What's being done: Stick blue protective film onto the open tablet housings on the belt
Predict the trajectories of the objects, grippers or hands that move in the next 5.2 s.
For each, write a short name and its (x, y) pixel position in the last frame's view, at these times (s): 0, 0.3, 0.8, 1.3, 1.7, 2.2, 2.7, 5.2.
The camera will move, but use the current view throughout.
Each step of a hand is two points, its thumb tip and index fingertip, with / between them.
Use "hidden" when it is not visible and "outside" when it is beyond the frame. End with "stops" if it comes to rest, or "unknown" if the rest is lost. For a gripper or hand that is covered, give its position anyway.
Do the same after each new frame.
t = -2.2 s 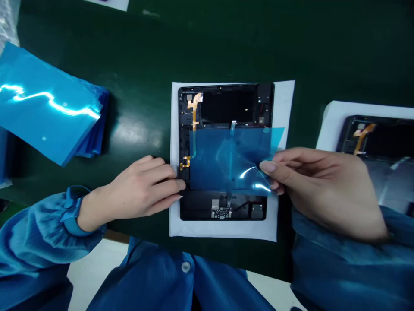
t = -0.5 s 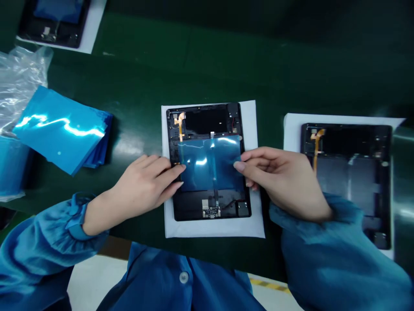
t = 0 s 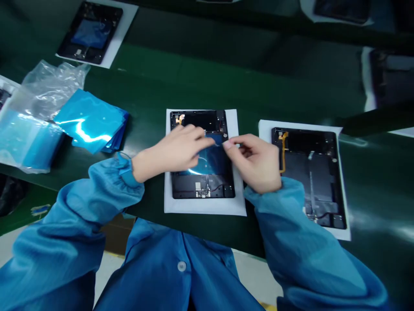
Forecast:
open black tablet housing on white sheet: (201, 154) (201, 154) (201, 154) (201, 154) (201, 154) (195, 154) (201, 145) (141, 50)
blue protective film: (206, 157) (198, 153) (197, 152) (199, 153) (199, 153) (199, 153) (202, 148) (142, 45)
open black tablet housing on white sheet: (395, 79) (395, 79) (395, 79) (395, 79) (395, 79) (395, 79) (395, 79) (221, 165)
left hand: (194, 153)/(209, 141) (179, 172)/(175, 127) (181, 169)/(175, 126) (178, 167)/(174, 125) (182, 122)/(178, 112) (191, 109)/(188, 110) (194, 91)/(190, 92) (122, 138)/(99, 130)
right hand: (223, 144)/(221, 146) (184, 165)/(178, 147) (186, 171)/(188, 151) (211, 180)/(210, 166) (207, 153)/(204, 142) (191, 178)/(188, 164) (225, 143)/(224, 142) (251, 186)/(245, 192)

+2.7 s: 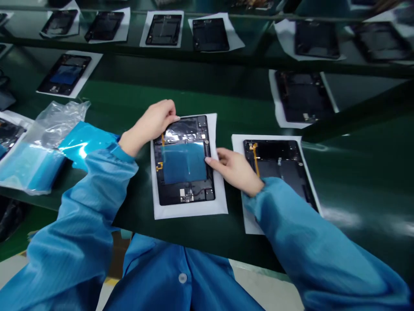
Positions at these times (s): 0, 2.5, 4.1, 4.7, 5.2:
open black tablet housing on white sheet: (184, 160) (131, 93) stops
blue protective film: (184, 162) (133, 88) stops
open black tablet housing on white sheet: (305, 97) (205, 177) (212, 179) stops
blue protective film: hidden (91, 147) (76, 253) (105, 259) (208, 177)
left hand: (176, 117)/(173, 118) (118, 158)/(99, 152) (67, 260)/(69, 272) (87, 268)/(104, 269) (176, 195)/(174, 188)
right hand: (205, 157)/(207, 156) (231, 194)/(230, 200) (75, 270)/(84, 251) unknown

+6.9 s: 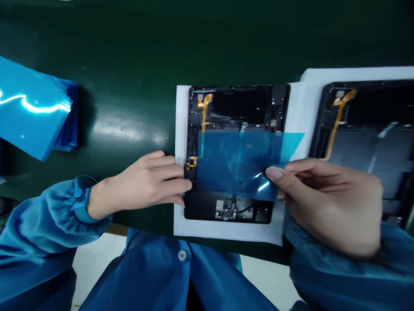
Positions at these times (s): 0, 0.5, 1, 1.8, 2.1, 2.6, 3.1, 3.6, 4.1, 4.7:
blue protective film: (242, 164) (240, 164) (238, 162) (237, 164) (238, 164) (236, 163) (234, 163) (229, 163) (231, 165) (229, 168)
left hand: (189, 203)/(186, 187) (189, 203)/(185, 187) (188, 203)/(186, 188) (188, 203)/(185, 187) (188, 203)/(185, 188) (188, 201)/(185, 187) (187, 202)/(184, 187) (188, 209)/(184, 187) (194, 174)/(185, 122) (187, 174)/(190, 120)
right hand: (261, 170)/(270, 171) (261, 170)/(270, 172) (260, 169)/(267, 170) (260, 169)/(266, 172) (259, 170)/(266, 174) (258, 170)/(265, 173) (257, 169)/(263, 169) (256, 170)/(259, 165) (265, 167)/(266, 174) (273, 170)/(271, 176)

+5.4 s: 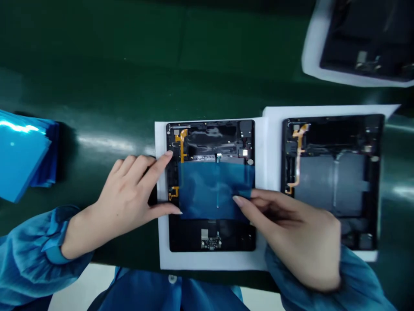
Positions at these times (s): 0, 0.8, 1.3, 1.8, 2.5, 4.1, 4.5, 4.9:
open black tablet housing on white sheet: (212, 184) (212, 184) (212, 184) (212, 184) (206, 184) outside stops
blue protective film: (215, 190) (212, 186) (213, 190) (200, 197) hidden hidden hidden hidden
open black tablet housing on white sheet: (370, 33) (370, 33) (370, 33) (370, 33) (370, 33) (241, 4) (219, 11) (210, 90)
left hand: (178, 203)/(167, 151) (175, 206)/(169, 148) (177, 209)/(168, 144) (176, 206)/(167, 143) (186, 135)/(178, 116) (134, 141)/(140, 124) (125, 140)/(132, 123) (37, 159)/(18, 154)
right hand: (237, 194)/(242, 193) (235, 192)/(248, 190) (197, 217)/(189, 190) (205, 205)/(203, 180) (227, 184)/(227, 163) outside outside (237, 95)/(239, 113)

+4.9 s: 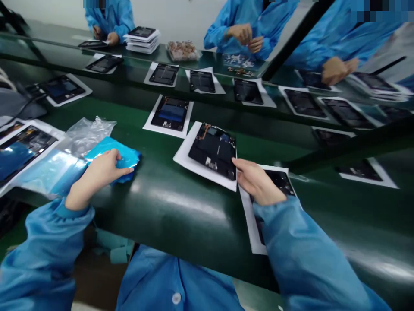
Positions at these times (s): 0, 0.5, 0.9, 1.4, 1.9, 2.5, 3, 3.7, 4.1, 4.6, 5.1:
open black tablet housing on white sheet: (214, 151) (209, 195) stops
blue protective film: (115, 155) (115, 158) (85, 196) (95, 263) (48, 281) (88, 254) (158, 242) (219, 196) stops
pale blue film backing liner: hidden hidden hidden (95, 267) (100, 238) (122, 243) hidden hidden hidden hidden hidden
left hand: (131, 165)/(120, 161) (115, 159)/(109, 168) (74, 212)/(83, 214) (96, 259)/(95, 268) (49, 284)/(39, 303) (89, 273)/(80, 277) (147, 232)/(159, 229) (191, 203)/(190, 201) stops
right hand: (226, 154)/(228, 162) (230, 202)/(234, 204) (118, 254)/(121, 227) (84, 278)/(89, 267) (82, 268)/(89, 244) (100, 275)/(99, 272) (180, 233)/(170, 236) (227, 190)/(233, 196) stops

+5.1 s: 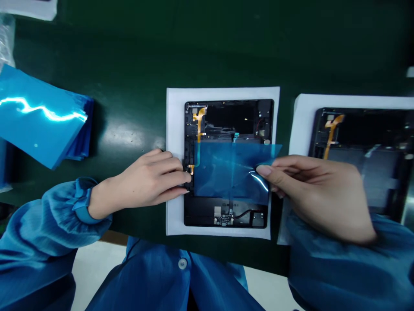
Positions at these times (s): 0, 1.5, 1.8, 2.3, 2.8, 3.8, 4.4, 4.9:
open black tablet housing on white sheet: (228, 164) (228, 164) (228, 164) (228, 164) (228, 164) (228, 164) (228, 164) (218, 161)
blue protective film: (234, 171) (227, 163) (219, 164) (217, 160) (216, 160) (220, 162) stops
left hand: (187, 188)/(187, 181) (226, 167)/(244, 162) (206, 170)/(216, 128) (192, 193)/(187, 122) (191, 192)/(189, 122) (189, 194)/(188, 122) (191, 191)/(189, 124) (207, 96)/(204, 86)
right hand: (253, 165)/(260, 170) (292, 157)/(287, 152) (233, 189)/(224, 169) (196, 187)/(192, 154) (208, 188)/(207, 159) (246, 171)/(241, 149) (203, 208)/(199, 185) (264, 165)/(269, 151)

